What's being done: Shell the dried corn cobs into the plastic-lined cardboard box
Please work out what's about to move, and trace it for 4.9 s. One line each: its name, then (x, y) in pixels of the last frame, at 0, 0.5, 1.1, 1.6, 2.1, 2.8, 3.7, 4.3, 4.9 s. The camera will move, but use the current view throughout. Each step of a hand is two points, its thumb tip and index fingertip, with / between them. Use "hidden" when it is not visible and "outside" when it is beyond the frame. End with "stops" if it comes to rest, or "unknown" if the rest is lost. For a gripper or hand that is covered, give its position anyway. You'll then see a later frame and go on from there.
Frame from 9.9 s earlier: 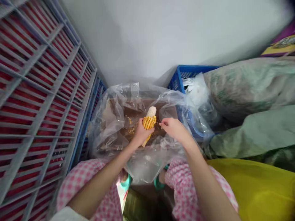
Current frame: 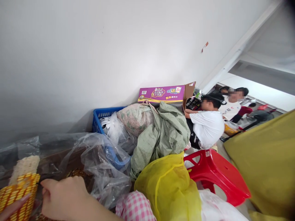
partly shelled yellow corn cob: hidden hidden (31, 206) (23, 216) (22, 212) (22, 207) (22, 210) (25, 212) (18, 212)
small green-handled screwdriver: hidden (61, 188) hidden hidden (51, 193) hidden hidden hidden hidden
right hand: (36, 205)/(42, 190) (61, 194)/(58, 195) (50, 195)/(45, 197) (46, 194)/(41, 199) (48, 192)/(46, 199) (45, 195)/(49, 202) (50, 193)/(53, 202) (50, 194)/(51, 204) (42, 200)/(37, 211)

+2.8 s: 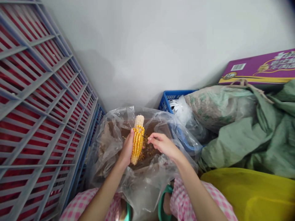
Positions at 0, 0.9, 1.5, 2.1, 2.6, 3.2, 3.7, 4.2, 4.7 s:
partly shelled yellow corn cob: (138, 139) (139, 140) (140, 142) (137, 140) (137, 140) (130, 137) (141, 139) (145, 145) (146, 146)
left hand: (134, 130)/(140, 134) (135, 131)/(141, 133) (138, 132)/(142, 134) (139, 134)/(139, 135) (138, 133)/(137, 133) (137, 133)/(132, 131) (132, 132)/(139, 131) (140, 134)/(146, 136) (144, 136)/(148, 136)
right hand: (148, 139)/(149, 144) (149, 139)/(150, 145) (149, 139)/(150, 145) (145, 141)/(142, 145) (147, 137)/(145, 140) (144, 146)/(141, 148) (147, 135)/(148, 135) (148, 134)/(148, 136) (146, 132)/(149, 130)

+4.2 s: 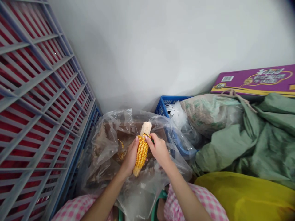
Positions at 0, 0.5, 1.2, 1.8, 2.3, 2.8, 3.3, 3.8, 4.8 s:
partly shelled yellow corn cob: (142, 148) (144, 149) (144, 147) (146, 153) (140, 142) (135, 141) (139, 148) (138, 146) (133, 144)
small green-handled screwdriver: (150, 138) (153, 136) hidden hidden (150, 140) hidden hidden hidden (155, 142)
left hand: (138, 137)/(144, 139) (142, 139)/(145, 139) (142, 141)/(144, 140) (143, 143)/(146, 144) (139, 138)/(139, 136) (131, 134)/(133, 134) (136, 136)/(142, 140) (135, 136)/(143, 141) (133, 134)/(137, 137)
right hand: (146, 137)/(145, 139) (144, 135)/(147, 133) (152, 129)/(147, 134) (150, 130)/(147, 137) (144, 136)/(144, 134) (151, 131)/(145, 131) (145, 133)/(148, 141) (152, 131)/(146, 134) (149, 139)/(146, 143)

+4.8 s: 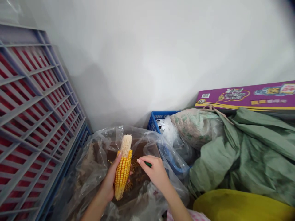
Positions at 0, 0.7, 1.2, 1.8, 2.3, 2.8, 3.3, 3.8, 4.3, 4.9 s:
partly shelled yellow corn cob: (123, 166) (126, 167) (122, 166) (125, 169) (127, 170) (125, 170) (124, 169) (126, 171) (124, 169) (128, 171)
small green-handled screwdriver: (146, 163) (137, 165) (145, 162) (147, 164) (141, 165) (141, 163) (143, 165) (142, 168) (140, 166) (143, 168)
left hand: (123, 155)/(128, 158) (130, 160)/(128, 159) (120, 155)/(128, 160) (126, 157)/(133, 166) (128, 160)/(131, 163) unknown
right hand: (140, 160)/(136, 164) (136, 163)/(133, 169) (140, 159)/(137, 165) (141, 163)/(139, 169) (138, 162)/(135, 167) (138, 159)/(135, 165) (138, 161)/(137, 169) (137, 165)/(135, 174) (137, 162)/(135, 172) (139, 167)/(138, 178)

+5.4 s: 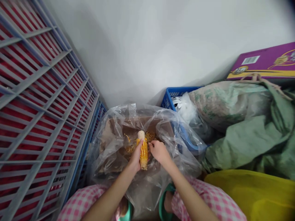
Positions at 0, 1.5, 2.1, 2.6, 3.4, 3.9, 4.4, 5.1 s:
partly shelled yellow corn cob: (143, 149) (145, 150) (143, 146) (143, 146) (139, 139) (143, 146) (140, 142) (137, 141)
small green-handled screwdriver: (150, 144) (154, 133) (156, 130) (159, 128) (156, 138) (151, 137) (155, 140) (158, 141)
left hand: (143, 140)/(148, 146) (144, 137)/(151, 145) (142, 135)/(150, 142) (141, 134)/(151, 139) (142, 134)/(142, 133) (140, 134)/(149, 141) (142, 135)/(144, 136) (133, 130)/(144, 137)
right hand: (150, 143)/(149, 148) (148, 133)/(152, 133) (151, 127)/(151, 129) (155, 125)/(153, 127) (153, 136)/(154, 146) (151, 136)/(155, 147) (152, 139)/(157, 150) (153, 140)/(159, 151)

